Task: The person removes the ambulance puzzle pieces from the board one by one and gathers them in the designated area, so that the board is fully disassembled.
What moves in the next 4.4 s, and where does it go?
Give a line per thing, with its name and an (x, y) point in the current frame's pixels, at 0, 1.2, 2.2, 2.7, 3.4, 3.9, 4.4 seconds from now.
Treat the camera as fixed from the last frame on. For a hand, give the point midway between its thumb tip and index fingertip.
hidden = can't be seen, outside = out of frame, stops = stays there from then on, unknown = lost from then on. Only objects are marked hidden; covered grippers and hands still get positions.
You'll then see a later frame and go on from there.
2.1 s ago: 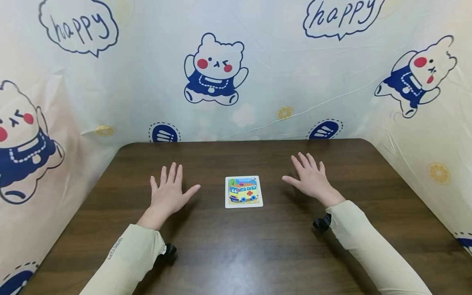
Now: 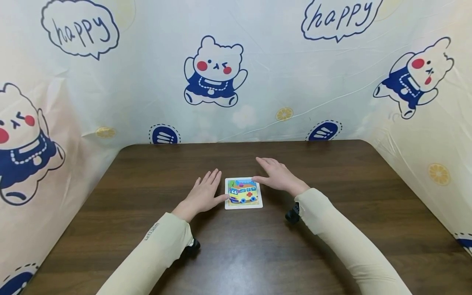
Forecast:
green corner puzzle piece: (233, 184) (233, 184) (233, 183) (233, 183) (233, 182) (234, 179) (249, 171)
left hand: (218, 184) (222, 193) (223, 194) unknown
right hand: (248, 168) (226, 185) (227, 186) (227, 184) (228, 180) (230, 177) (245, 169)

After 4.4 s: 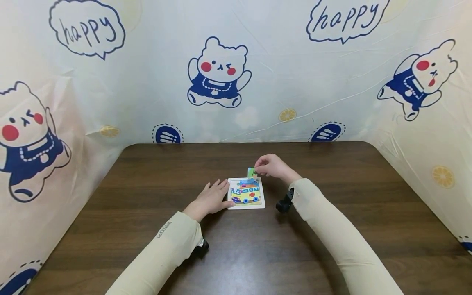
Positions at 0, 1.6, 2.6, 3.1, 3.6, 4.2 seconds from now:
green corner puzzle piece: (252, 172) (274, 180) hidden hidden hidden hidden
right hand: (248, 170) (271, 176) (243, 178) (235, 187) stops

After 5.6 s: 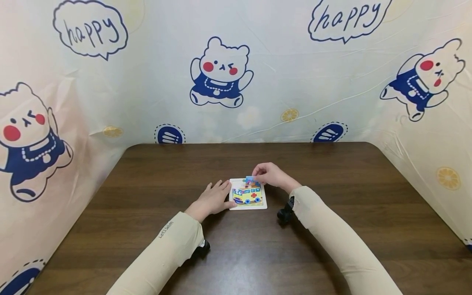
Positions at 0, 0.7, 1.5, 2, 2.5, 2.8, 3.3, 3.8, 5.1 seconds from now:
blue and red edge puzzle piece: (251, 179) (275, 172) (290, 179) stops
right hand: (246, 178) (271, 170) (286, 176) (286, 178) (286, 176) (281, 170) (264, 171) (248, 183) (247, 189)

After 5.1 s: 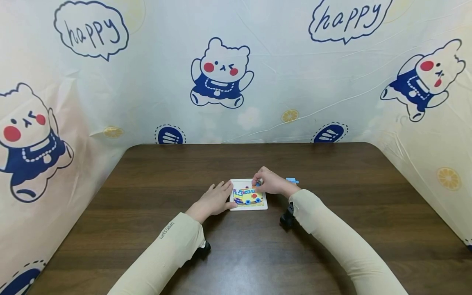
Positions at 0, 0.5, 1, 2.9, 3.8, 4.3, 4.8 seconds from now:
blue corner puzzle piece: (258, 184) (257, 183) (258, 182) (292, 174) (305, 181) stops
right hand: (247, 189) (247, 186) (251, 180) (289, 171) (302, 177) (302, 176) (290, 169)

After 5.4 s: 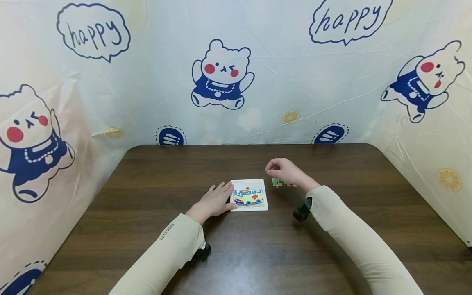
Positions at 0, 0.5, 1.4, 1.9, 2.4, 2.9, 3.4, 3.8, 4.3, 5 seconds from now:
ambulance windshield puzzle piece: (239, 194) (239, 194) (239, 194) (239, 193) (239, 193) (240, 193) (247, 187) (262, 181) (277, 186) (280, 194)
right hand: (260, 172) (243, 183) (235, 193) (235, 190) (235, 190) (236, 190) (243, 184) (258, 178) (274, 182) (276, 191)

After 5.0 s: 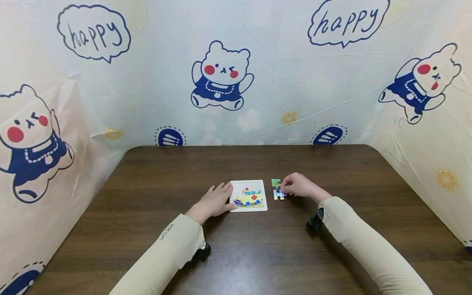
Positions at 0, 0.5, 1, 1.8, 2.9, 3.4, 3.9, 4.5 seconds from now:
right hand: (275, 191) (275, 191) (276, 191) (263, 184) (243, 193) stops

